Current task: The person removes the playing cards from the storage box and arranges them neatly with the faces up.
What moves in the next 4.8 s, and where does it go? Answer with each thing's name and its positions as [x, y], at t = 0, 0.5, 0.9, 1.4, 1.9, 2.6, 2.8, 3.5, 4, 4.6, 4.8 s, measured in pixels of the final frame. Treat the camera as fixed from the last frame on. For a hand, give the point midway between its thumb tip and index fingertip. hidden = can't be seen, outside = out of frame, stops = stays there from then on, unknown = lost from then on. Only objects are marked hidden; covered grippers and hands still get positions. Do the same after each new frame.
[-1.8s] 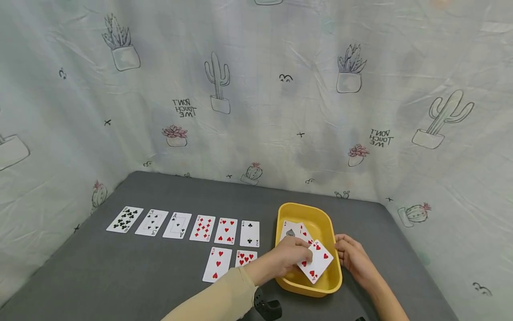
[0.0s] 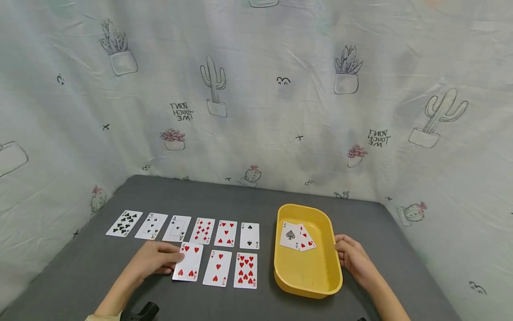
ace of spades playing card: [290, 235] [290, 235] [290, 235] [290, 235] [290, 235] [290, 235] [298, 238] [302, 250] [302, 249] [317, 259] [319, 258]
left hand: [179, 258] [179, 260] [176, 262] [175, 267] [174, 266] [295, 237] [299, 241] [306, 245] [302, 231] [304, 235] [305, 236]

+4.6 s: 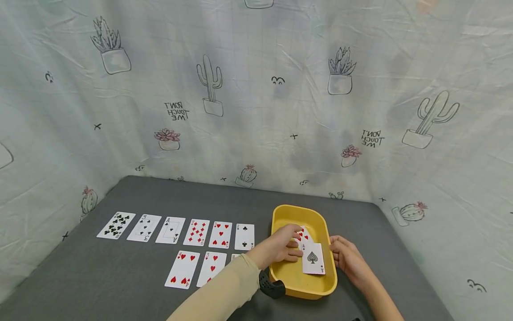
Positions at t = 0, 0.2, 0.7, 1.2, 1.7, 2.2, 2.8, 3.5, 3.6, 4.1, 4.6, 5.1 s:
ace of spades playing card: [313, 259] [315, 258] [317, 264] [309, 273] [306, 258] [219, 246] [157, 257] [153, 264] stops
left hand: [299, 235] [300, 236] [304, 245] [311, 264] [305, 251] [216, 232] [153, 245] [147, 255] stops

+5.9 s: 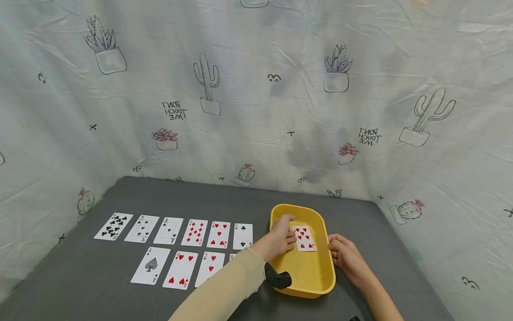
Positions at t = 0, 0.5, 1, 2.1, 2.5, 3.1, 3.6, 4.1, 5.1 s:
seven of hearts playing card: [305, 238] [311, 239] hidden [312, 273] [321, 270] [321, 269] [318, 274] [309, 273] [313, 254]

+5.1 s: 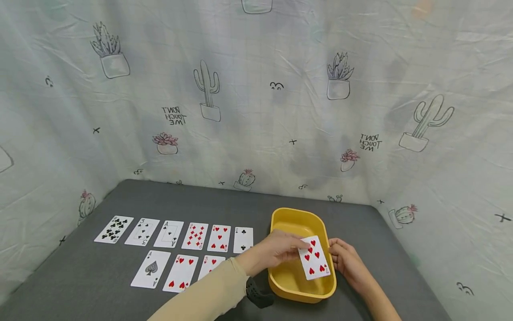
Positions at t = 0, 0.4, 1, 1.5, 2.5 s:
seven of hearts playing card: [313, 258] [254, 223] [143, 244] [120, 263] [120, 267]
left hand: [306, 246] [249, 214] [141, 232] [114, 253] [114, 258]

